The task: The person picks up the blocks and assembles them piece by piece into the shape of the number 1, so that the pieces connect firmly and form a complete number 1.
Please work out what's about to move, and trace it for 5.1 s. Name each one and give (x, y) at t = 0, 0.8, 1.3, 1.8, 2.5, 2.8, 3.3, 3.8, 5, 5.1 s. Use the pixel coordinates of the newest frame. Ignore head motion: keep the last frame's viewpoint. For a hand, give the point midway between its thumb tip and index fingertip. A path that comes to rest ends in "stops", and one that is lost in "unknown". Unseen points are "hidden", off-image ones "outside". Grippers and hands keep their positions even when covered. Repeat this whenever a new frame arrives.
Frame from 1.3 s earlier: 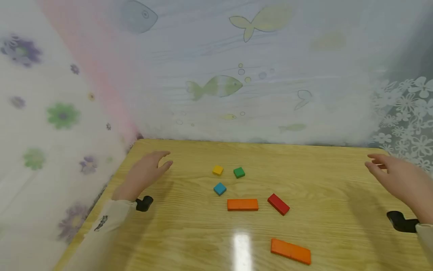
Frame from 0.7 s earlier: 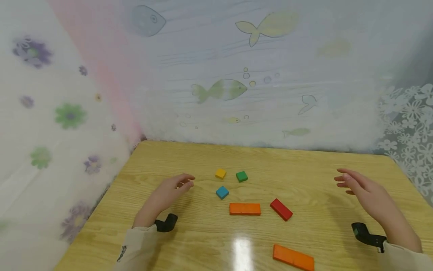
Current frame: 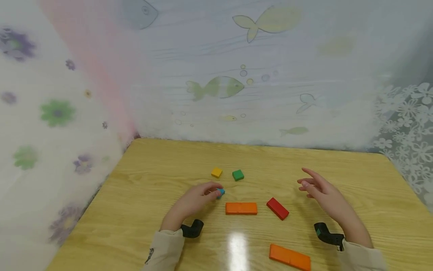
long orange block: (242, 208) (242, 208) (243, 209) (243, 215) (244, 226) (246, 231) (249, 234) (250, 237) stops
red rectangular block: (277, 209) (277, 209) (277, 210) (278, 209) (273, 208) (269, 210) (262, 213) (256, 218) (251, 221) (250, 221)
left hand: (220, 189) (236, 203) (238, 209) (239, 215) (239, 226) (240, 230) (242, 232) (240, 233) (235, 238) (235, 238)
right hand: (300, 175) (277, 192) (269, 196) (269, 199) (267, 201) (263, 203) (255, 207) (250, 210) (249, 214) (248, 214)

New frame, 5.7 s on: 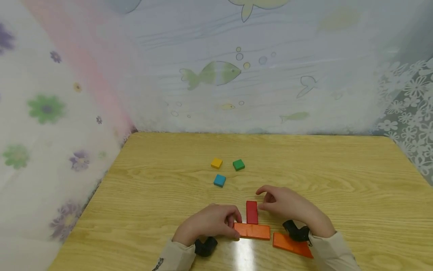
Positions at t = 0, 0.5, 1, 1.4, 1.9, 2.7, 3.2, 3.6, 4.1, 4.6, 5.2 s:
long orange block: (293, 245) (293, 245) (293, 245) (289, 245) (288, 244) (292, 235) (280, 210) (271, 195) (268, 190) (265, 189) (257, 190)
right hand: (254, 200) (257, 204) (267, 229) (274, 242) (277, 244) (282, 229) (274, 202) (266, 188) (260, 180) (257, 178) (251, 179)

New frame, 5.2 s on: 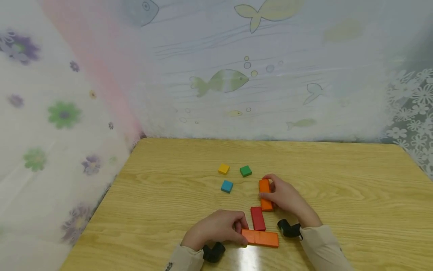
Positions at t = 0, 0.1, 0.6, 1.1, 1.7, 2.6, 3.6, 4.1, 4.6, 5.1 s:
long orange block: (266, 195) (266, 195) (262, 187) (255, 190) (258, 192) stops
right hand: (259, 184) (259, 185) (260, 179) (253, 182) (255, 184) (258, 185) (258, 186) (257, 185) (260, 179) (259, 170)

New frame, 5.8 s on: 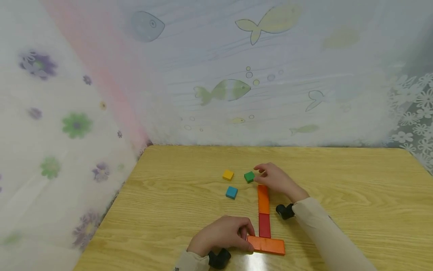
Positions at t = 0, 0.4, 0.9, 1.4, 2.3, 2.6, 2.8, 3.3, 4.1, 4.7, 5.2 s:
small green square block: (250, 177) (250, 176) (250, 176) (257, 174) (263, 178) stops
right hand: (252, 174) (248, 175) (246, 176) (253, 175) (265, 175) (263, 175) (263, 176) stops

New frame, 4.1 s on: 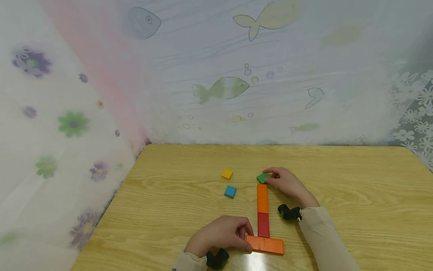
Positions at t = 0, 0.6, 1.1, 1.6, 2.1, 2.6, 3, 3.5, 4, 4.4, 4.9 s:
small blue square block: (230, 192) (230, 192) (230, 192) (230, 192) (230, 192) (230, 192) (230, 192) (231, 191) (232, 191) (233, 191) (239, 189)
left hand: (250, 242) (251, 240) (251, 234) (246, 218) (240, 208) (240, 191) (235, 188) (231, 186) (230, 191) (231, 192) (236, 189)

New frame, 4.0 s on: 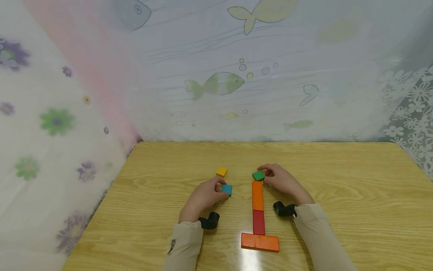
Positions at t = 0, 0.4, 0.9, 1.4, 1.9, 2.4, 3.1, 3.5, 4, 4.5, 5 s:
small blue square block: (227, 190) (228, 189) (234, 187) (240, 183) (242, 181) (244, 177) (247, 177) stops
left hand: (225, 190) (226, 190) (231, 188) (237, 184) (238, 180) (240, 177) (242, 177) stops

